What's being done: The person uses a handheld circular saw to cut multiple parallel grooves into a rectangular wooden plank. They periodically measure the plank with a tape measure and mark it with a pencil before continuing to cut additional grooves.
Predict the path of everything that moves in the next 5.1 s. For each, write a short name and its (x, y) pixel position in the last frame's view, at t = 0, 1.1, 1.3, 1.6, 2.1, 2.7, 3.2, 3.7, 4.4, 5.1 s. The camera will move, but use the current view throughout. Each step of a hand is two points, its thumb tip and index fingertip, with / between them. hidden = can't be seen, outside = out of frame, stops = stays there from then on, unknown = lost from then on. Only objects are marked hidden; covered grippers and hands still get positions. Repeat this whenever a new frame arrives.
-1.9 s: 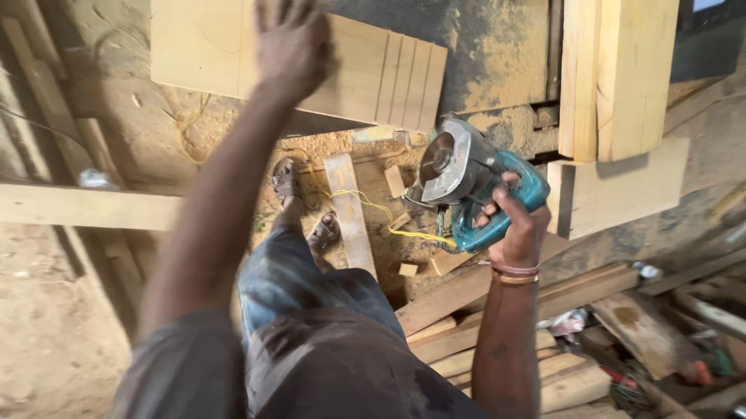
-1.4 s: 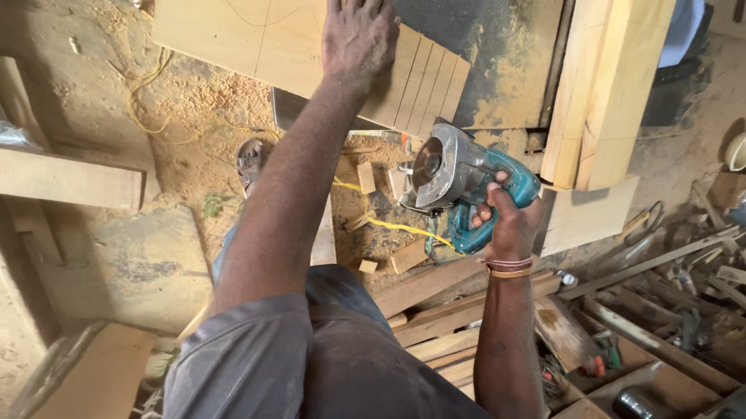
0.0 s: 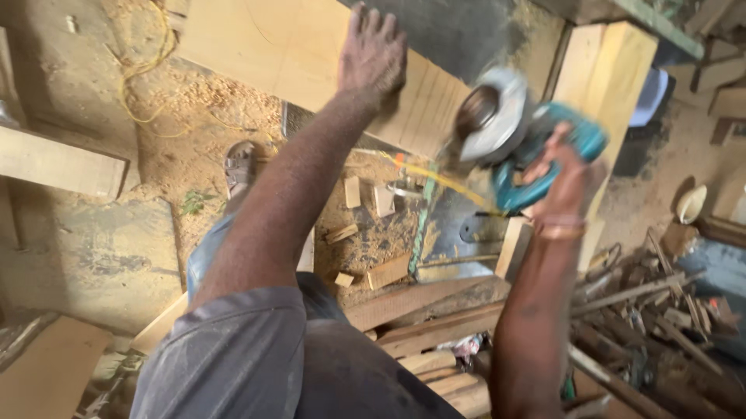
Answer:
grooved rectangular wooden plank: (321, 64) (322, 63) (325, 73) (322, 61) (321, 59) (329, 63) (345, 81) (392, 49) (368, 71) (334, 65)
teal handheld circular saw with yellow cord: (522, 137) (511, 77) (539, 69) (460, 190) (458, 170) (520, 36) (475, 219) (500, 228) (496, 223) (479, 216)
left hand: (393, 61)/(389, 42) (396, 63)/(393, 55) (397, 71)/(392, 62) (388, 58)/(385, 47) (392, 54)/(390, 44) (397, 57)/(392, 54) (224, 76)/(275, 26) (239, 44)/(288, 0) (258, 66)/(295, 26) (404, 72)/(391, 56)
right hand: (550, 142)/(553, 134) (546, 68)/(548, 67) (575, 65)/(576, 61) (494, 193)/(499, 181) (485, 170)/(489, 167) (558, 30)/(556, 35) (507, 244)/(502, 247) (531, 262)/(522, 273) (531, 250)/(522, 248) (508, 229)/(505, 217)

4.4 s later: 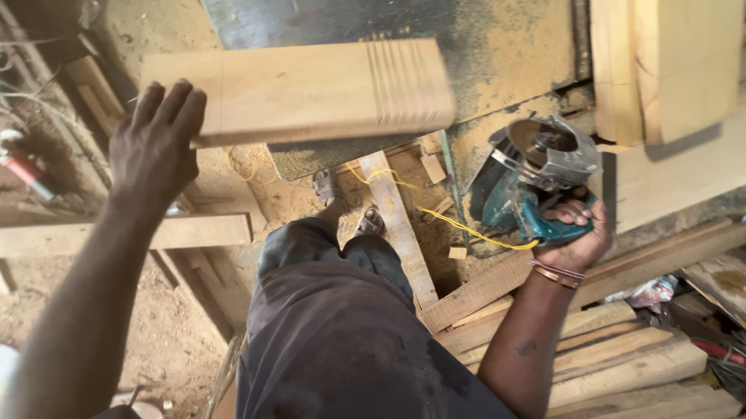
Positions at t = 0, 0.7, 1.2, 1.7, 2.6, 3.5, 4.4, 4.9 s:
grooved rectangular wooden plank: (297, 93) (276, 100) hidden hidden (283, 93) (270, 101) outside (274, 30)
teal handheld circular saw with yellow cord: (542, 180) (487, 188) (444, 186) (440, 184) (445, 135) (522, 130) (543, 140) (537, 126)
left hand: (196, 144)/(202, 99) (339, 72)/(326, 61) unknown
right hand: (603, 204)/(587, 203) (526, 195)/(523, 180) (464, 182)/(471, 169) (464, 187)/(473, 179) (469, 125)/(475, 120) (572, 150)/(567, 144) (594, 172)/(579, 186) (591, 147)/(577, 161)

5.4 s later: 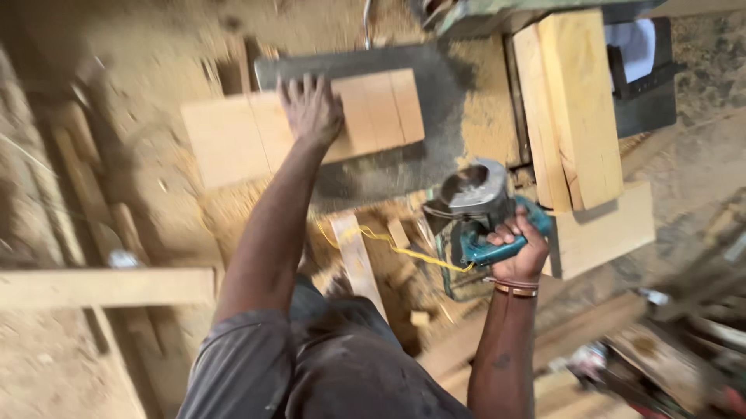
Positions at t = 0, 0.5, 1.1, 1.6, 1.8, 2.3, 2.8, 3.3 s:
grooved rectangular wooden plank: (303, 126) (309, 130) (316, 130) (310, 133) (309, 134) (312, 107) (328, 99) (330, 104)
teal handheld circular saw with yellow cord: (487, 212) (432, 189) (436, 151) (443, 93) (470, 59) (507, 196) (519, 196) (518, 192)
left hand: (337, 93)/(323, 70) (348, 100)/(343, 85) (357, 98)/(356, 101) (354, 106)/(348, 89) (355, 114)/(346, 92) (230, 139)/(250, 103) (202, 132)/(237, 94) (210, 136)/(246, 100)
right hand: (524, 217)/(520, 208) (451, 184)/(457, 178) (458, 140)/(462, 136) (468, 72)/(469, 68) (498, 46)/(500, 48) (545, 219)/(537, 224) (566, 222)/(559, 237) (566, 215)/(559, 225)

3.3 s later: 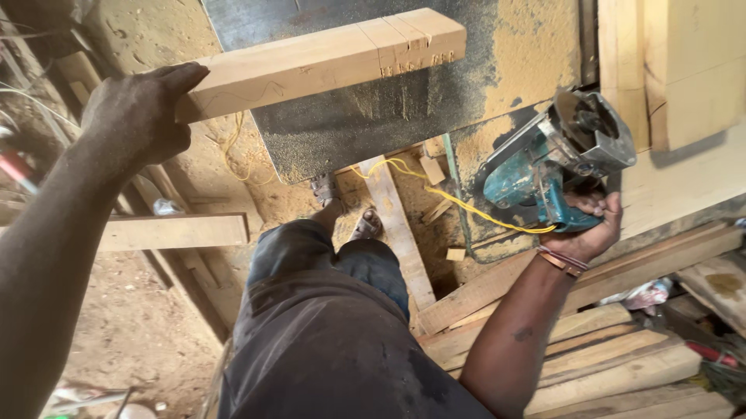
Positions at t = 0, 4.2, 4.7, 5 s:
grooved rectangular wooden plank: (312, 65) (308, 96) (303, 97) (294, 101)
teal handheld circular saw with yellow cord: (559, 161) (404, 122) (399, 110) (398, 104)
left hand: (170, 123)/(205, 72) (328, 58)/(325, 49) (323, 62)/(318, 48) (322, 65)/(317, 48)
right hand: (619, 193)/(606, 206) (421, 114)/(428, 103) (417, 102)/(424, 90) (416, 91)/(421, 81)

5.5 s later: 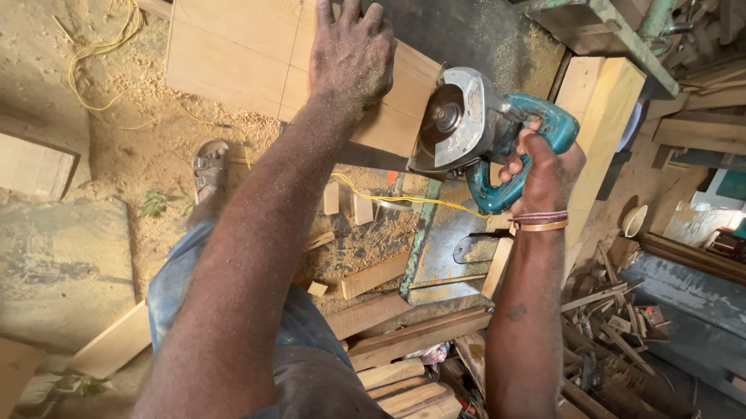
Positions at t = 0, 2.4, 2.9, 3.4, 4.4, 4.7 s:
grooved rectangular wooden plank: (303, 64) hidden (313, 69) (295, 58) (292, 46) (294, 45)
teal handheld circular saw with yellow cord: (492, 134) (498, 131) (515, 72) (483, 200) (516, 92) (538, 93)
right hand: (527, 132)/(533, 126) (534, 113)/(535, 112) (574, 32)/(564, 46) (507, 197)/(514, 190) (552, 78)/(553, 76) (573, 79)/(575, 77)

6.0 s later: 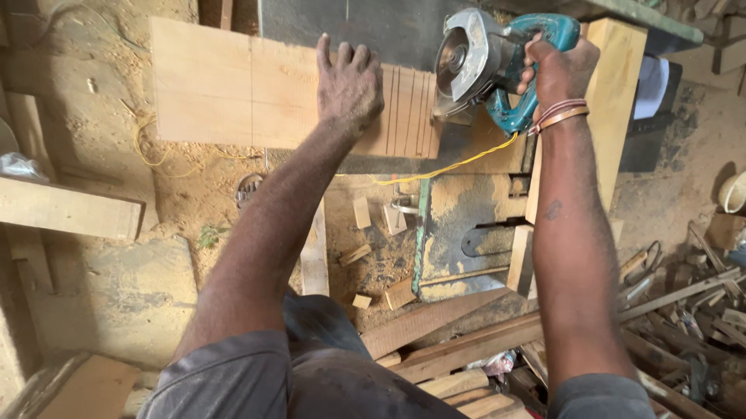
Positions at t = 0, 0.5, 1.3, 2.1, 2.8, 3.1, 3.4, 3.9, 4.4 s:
grooved rectangular wooden plank: (297, 95) (322, 97) (349, 115) (383, 105) (403, 110) (405, 106) (451, 62) (370, 49) (374, 32)
teal handheld circular saw with yellow cord: (501, 68) (528, 171) (540, 207) (541, 215) (535, 211) (535, 211) (530, 216) (546, 215) (550, 212)
left hand: (369, 80)/(369, 63) (319, 76)/(272, 4) (263, 67)/(253, 70) (365, 124)/(383, 93) (436, 143)/(457, 122) (446, 139)/(460, 118) (475, 44)/(445, 29) (306, 67)/(323, 78) (237, 51)/(223, 56)
right hand: (533, 43)/(532, 40) (561, 199)/(559, 195) (557, 245)/(545, 246) (552, 249)/(538, 253) (546, 244)/(536, 244) (544, 245)/(535, 245) (538, 243)/(526, 248) (559, 245)/(548, 249) (558, 239)/(543, 253)

